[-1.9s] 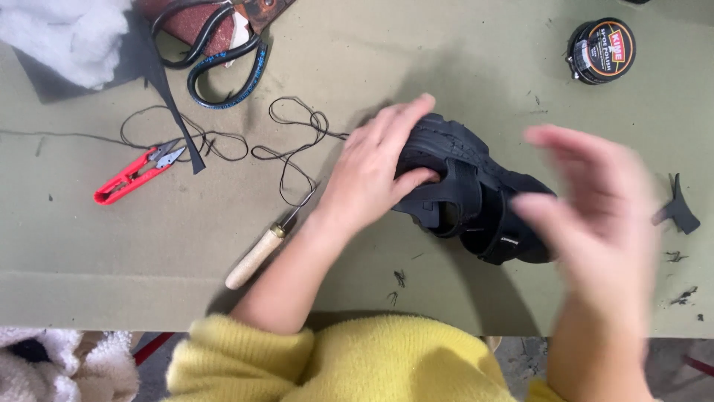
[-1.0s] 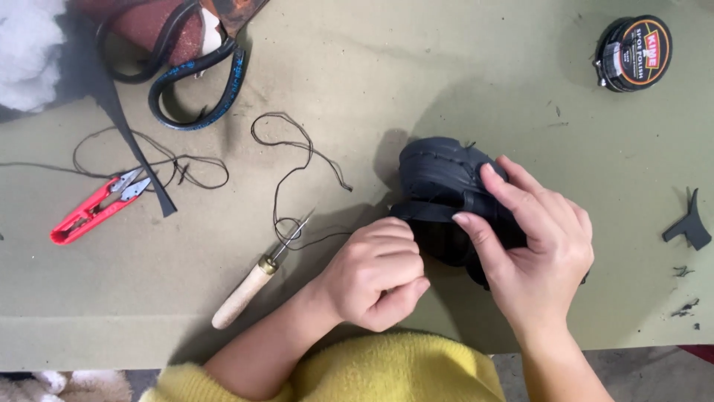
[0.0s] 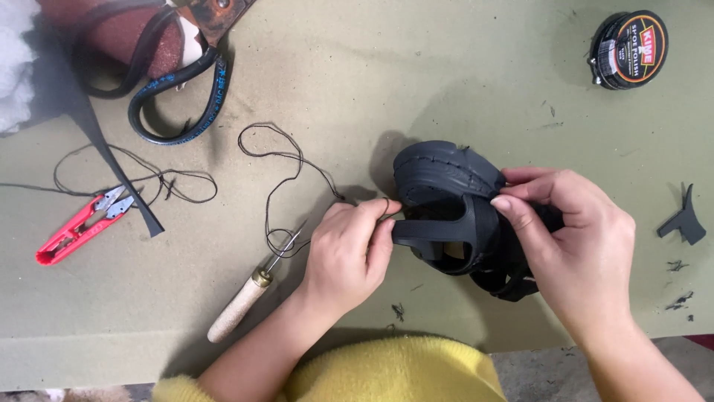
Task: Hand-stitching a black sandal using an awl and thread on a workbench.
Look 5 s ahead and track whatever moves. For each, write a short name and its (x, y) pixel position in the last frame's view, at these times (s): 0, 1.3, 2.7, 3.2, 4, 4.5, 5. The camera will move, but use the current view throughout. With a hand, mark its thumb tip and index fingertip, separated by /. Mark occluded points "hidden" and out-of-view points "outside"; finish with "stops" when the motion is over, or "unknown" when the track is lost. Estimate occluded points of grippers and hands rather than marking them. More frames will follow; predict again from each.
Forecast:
black sandal: (474, 218) (457, 240) (462, 241) (462, 241) (469, 242) stops
black stitching thread: (288, 184) (283, 185) (291, 183) (329, 180) (339, 178) stops
left hand: (385, 220)/(390, 210) (360, 237)/(381, 239) (347, 249)/(367, 269) (371, 254)/(383, 264) (396, 242)/(415, 227) (383, 244)/(418, 227) (381, 246)/(414, 234)
right hand: (500, 197)/(511, 199) (517, 263)/(513, 292) (526, 239)/(520, 262) (533, 238)/(538, 248) (584, 261)/(579, 255) (587, 267)/(576, 266) (538, 237)/(528, 252)

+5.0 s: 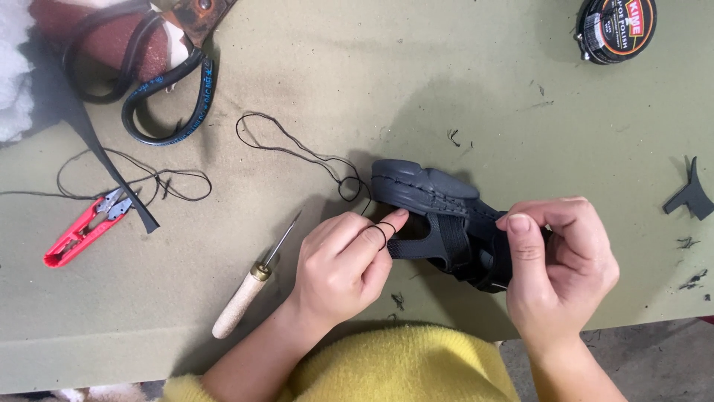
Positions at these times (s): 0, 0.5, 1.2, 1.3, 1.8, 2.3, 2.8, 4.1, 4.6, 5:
left hand: (369, 231)/(400, 216) (372, 236)/(409, 214) (367, 236)/(406, 214) (366, 234)/(405, 216) (367, 232)/(404, 217) (369, 232)/(403, 216) (369, 230)/(402, 214) (375, 225)/(391, 201) (275, 200)/(294, 213) (263, 210)/(286, 229)
right hand: (522, 210)/(514, 228) (529, 204)/(521, 224) (524, 223)/(518, 237) (525, 227)/(519, 241) (527, 232)/(517, 248) (527, 228)/(520, 248) (524, 230)/(515, 244) (543, 219)/(539, 231) outside/(707, 208) outside

